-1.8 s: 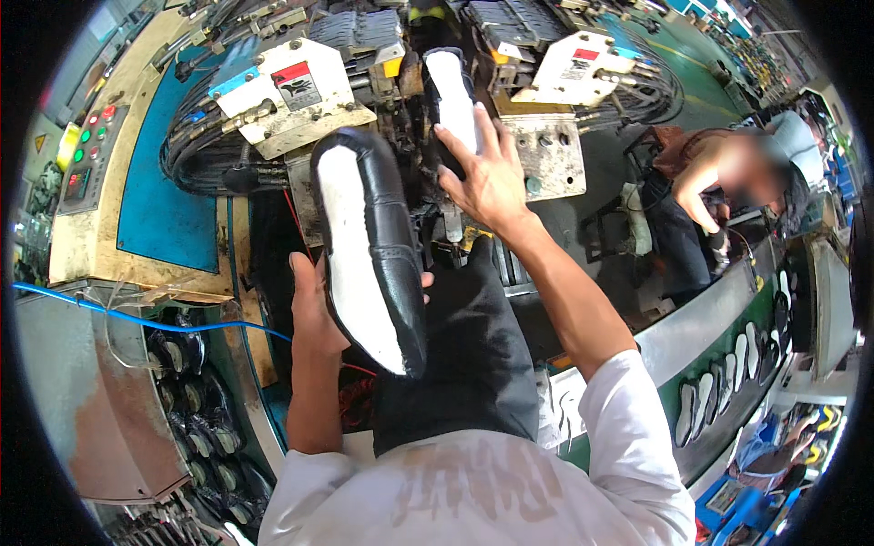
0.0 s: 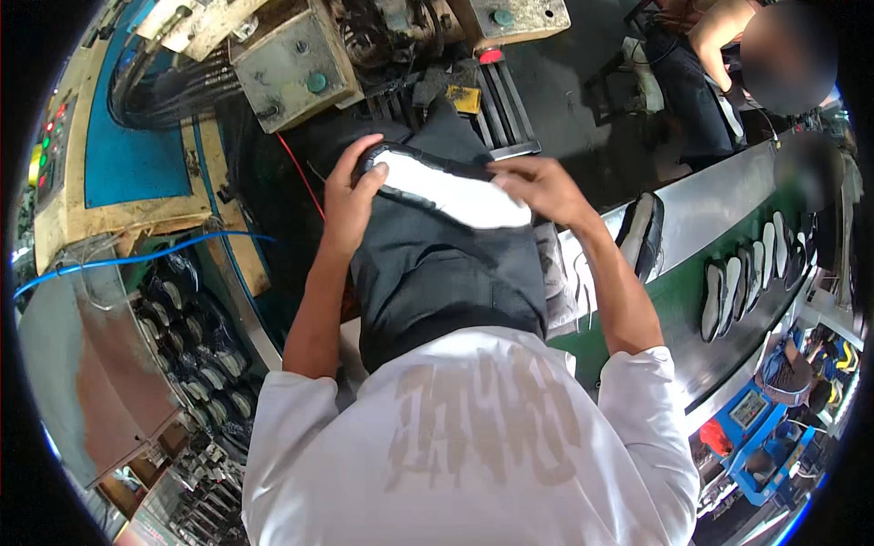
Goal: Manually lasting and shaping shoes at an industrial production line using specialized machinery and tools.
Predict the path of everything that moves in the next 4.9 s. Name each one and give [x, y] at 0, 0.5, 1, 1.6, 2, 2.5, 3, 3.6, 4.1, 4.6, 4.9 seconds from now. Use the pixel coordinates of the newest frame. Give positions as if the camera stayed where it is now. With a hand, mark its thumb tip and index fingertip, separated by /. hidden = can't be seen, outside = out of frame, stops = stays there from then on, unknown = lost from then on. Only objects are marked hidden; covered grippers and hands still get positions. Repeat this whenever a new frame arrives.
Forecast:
metal lasting pliers: [579, 289] [583, 273] [581, 167] [423, 207] [419, 199] [421, 198] [420, 196] [430, 213] [430, 192] [378, 155] [382, 177]
left hand: [383, 168]/[381, 141] [384, 178]/[387, 164] [403, 218]/[396, 167] [411, 220]/[393, 162] [409, 212]/[389, 161] [412, 214]/[392, 162] [411, 214]/[392, 162] [409, 222]/[403, 165] [410, 224]/[401, 184] [406, 223]/[378, 169] [406, 221]/[380, 171]
right hand: [500, 190]/[496, 168] [576, 279]/[595, 268] [592, 178]/[569, 163] [439, 227]/[448, 241] [445, 217]/[458, 217] [439, 222]/[460, 237] [448, 221]/[461, 222] [443, 238]/[463, 250] [447, 218]/[462, 238] [411, 193]/[425, 209] [415, 191]/[431, 217]

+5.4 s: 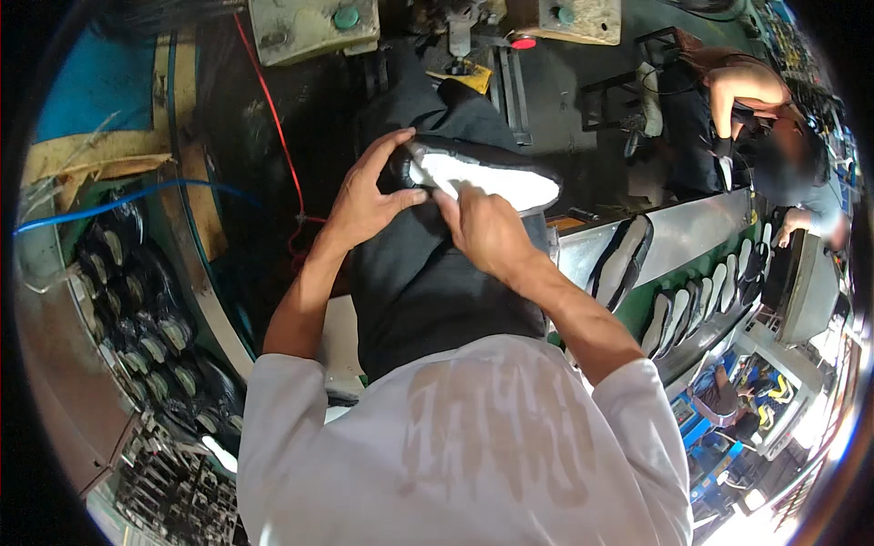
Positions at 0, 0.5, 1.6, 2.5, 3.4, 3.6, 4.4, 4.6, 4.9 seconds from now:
black leather shoe with white insole: [478, 177] [440, 201] [248, 286] [366, 459] hidden hidden hidden hidden hidden
black leather shoe with white insole: [584, 349] [584, 349] [584, 349] [584, 349] [584, 349] [617, 377] [727, 348] [664, 260] [568, 252]
metal lasting pliers: [437, 182] [512, 207] [503, 128] [466, 92] [570, 275] [573, 281] stops
left hand: [420, 193]/[408, 130] [441, 240]/[405, 196] [297, 330]/[224, 306] [358, 447]/[353, 473] [558, 221]/[587, 204] [557, 220]/[581, 209] [634, 235]/[649, 205] [621, 168]/[622, 140] [525, 138]/[525, 122]
right hand: [449, 199]/[464, 198] [490, 233]/[496, 244] [500, 160]/[500, 152] [470, 119]/[468, 114] [564, 291]/[575, 289] [561, 361]/[578, 362] [611, 307]/[612, 303] [555, 255]/[578, 230] [515, 180]/[555, 146]

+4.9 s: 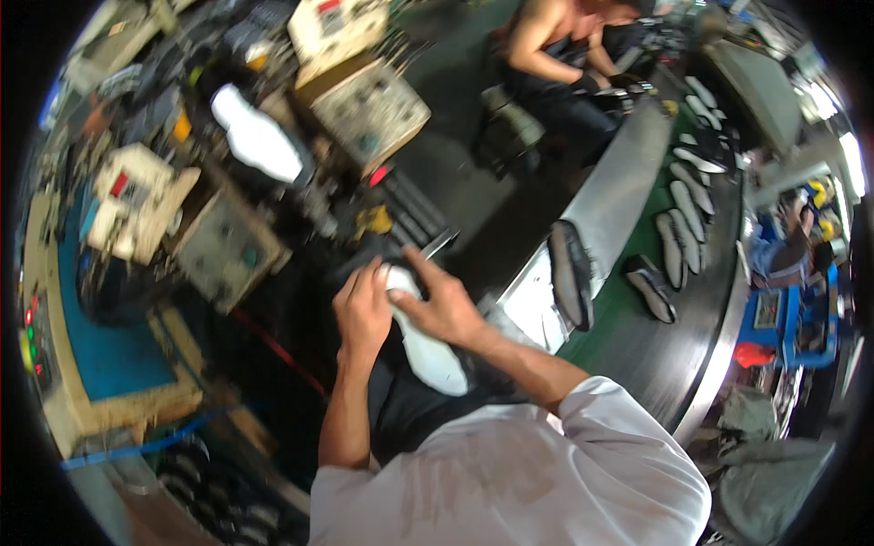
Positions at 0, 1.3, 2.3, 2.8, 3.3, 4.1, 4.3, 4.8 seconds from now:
black leather shoe with white insole: [259, 134] [259, 134] [248, 148] [219, 313] [255, 272] [300, 294] [332, 312] [378, 327]
black leather shoe with white insole: [423, 334] [421, 311] [316, 133] [237, 129] [226, 120] hidden hidden hidden
left hand: [379, 270]/[376, 257] [372, 259]/[377, 251] [235, 133]/[247, 129] [193, 346]/[236, 295] [252, 290]/[234, 268] [266, 307]/[315, 286] [319, 329]/[328, 301] [366, 321]/[351, 309]
right hand: [397, 300]/[413, 252] [447, 372]/[416, 350] [365, 214]/[324, 172] [268, 186]/[237, 154] [236, 142]/[214, 118] [264, 213]/[246, 193] [323, 253]/[305, 236] [460, 267]/[458, 252]

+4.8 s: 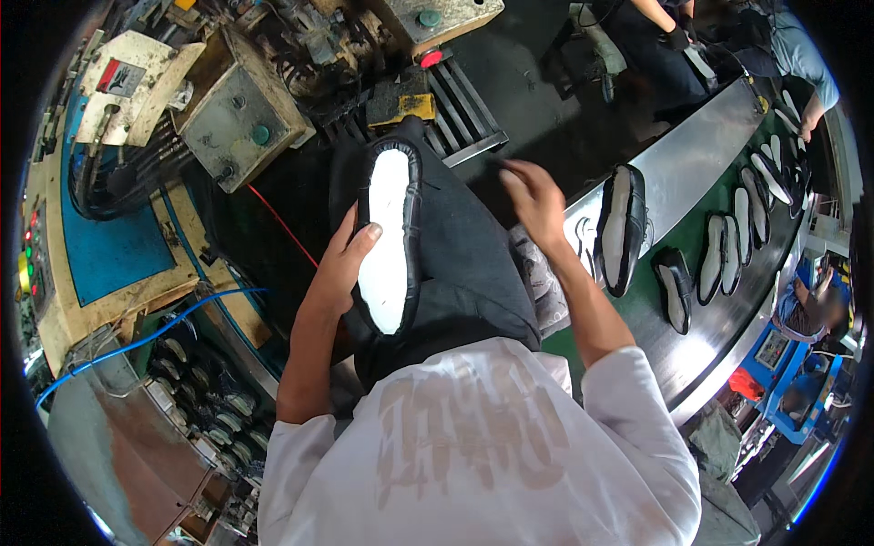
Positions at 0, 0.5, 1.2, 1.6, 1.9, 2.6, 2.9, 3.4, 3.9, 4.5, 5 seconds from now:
black leather shoe with white insole: [391, 235] [407, 241] [394, 251] [395, 246] [400, 248] [411, 251] [398, 254] [270, 418] [412, 510] hidden hidden
metal lasting pliers: [584, 243] [586, 245] [406, 225] [413, 172] [417, 183] [406, 191] [415, 203] [405, 180] [385, 183] [487, 199] [579, 272]
left hand: [378, 226]/[365, 205] [393, 249]/[380, 221] [365, 251]/[400, 239] [375, 252]/[397, 233] [384, 257]/[384, 228] [401, 260]/[376, 230] [397, 284]/[363, 235] [302, 425]/[264, 435] [408, 500]/[409, 521] [281, 402]/[263, 398] [458, 262]/[472, 224]
right hand: [504, 185]/[506, 166] [571, 268]/[588, 248] [424, 235]/[384, 226] [442, 182]/[447, 168] [450, 194]/[452, 178] [450, 198]/[444, 176] [459, 213]/[458, 196] [427, 204]/[421, 194] [392, 196]/[389, 187] [491, 224]/[500, 203] [584, 295]/[592, 294]

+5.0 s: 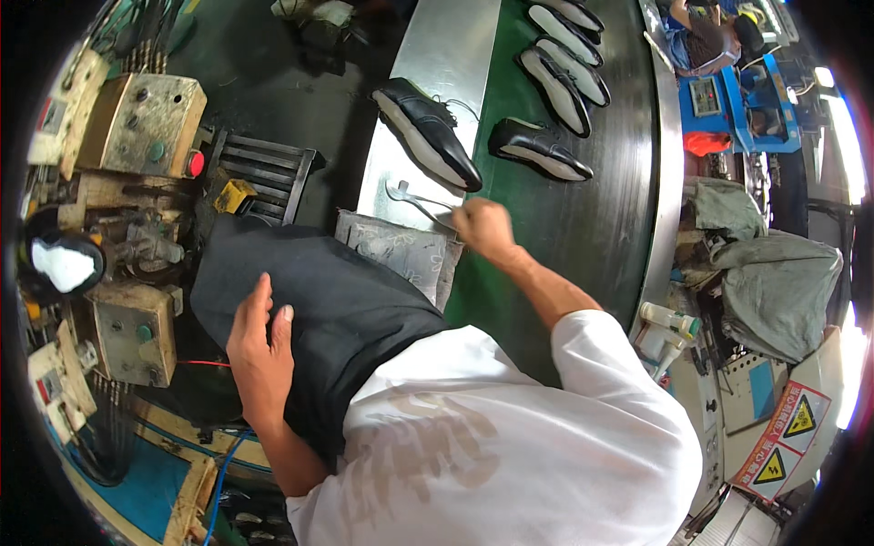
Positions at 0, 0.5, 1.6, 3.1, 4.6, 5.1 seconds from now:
black leather shoe with white insole: [63, 262] [63, 262] hidden hidden [124, 398] [149, 387]
black leather shoe with white insole: [542, 149] [540, 161] [254, 333] [246, 297] [46, 257] [49, 274]
left hand: [281, 311]/[263, 277] [308, 269]/[301, 242] [192, 298]/[187, 286] [223, 271]/[211, 269] [136, 426]/[130, 375] [144, 412]/[152, 360]
right hand: [461, 213]/[467, 205] [541, 173]/[559, 143] [228, 294]/[222, 266] [331, 341]/[276, 321] [93, 265]/[63, 262] [99, 294]/[62, 286]

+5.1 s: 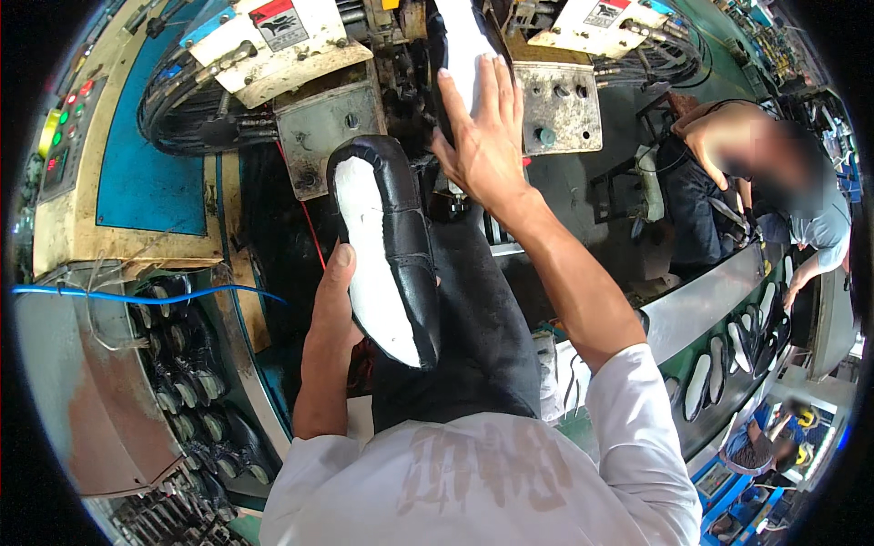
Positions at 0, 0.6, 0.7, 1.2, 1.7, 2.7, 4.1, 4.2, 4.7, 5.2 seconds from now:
black leather shoe with white insole: [384, 253] [414, 217] [413, 215] [415, 258] [418, 343] [344, 540] hidden hidden hidden hidden
black leather shoe with white insole: [467, 52] hidden hidden hidden hidden hidden [447, 21] stops
left hand: [340, 245]/[382, 224] [399, 220]/[386, 184] [404, 215]/[387, 181] [408, 260]/[386, 219] [410, 334]/[403, 295] [330, 536]/outside [392, 432]/[390, 421] [402, 433]/[400, 424] [383, 403]/[379, 398] [412, 102]/[396, 93]
right hand: [439, 132]/[445, 72] [405, 59]/[428, 7] [403, 58]/[430, 5] [401, 222]/[432, 161] [436, 271]/[422, 242] [433, 222]/[431, 218] [539, 391]/[545, 387] [544, 408]/[548, 407] [542, 389]/[551, 399] [545, 382]/[554, 386]

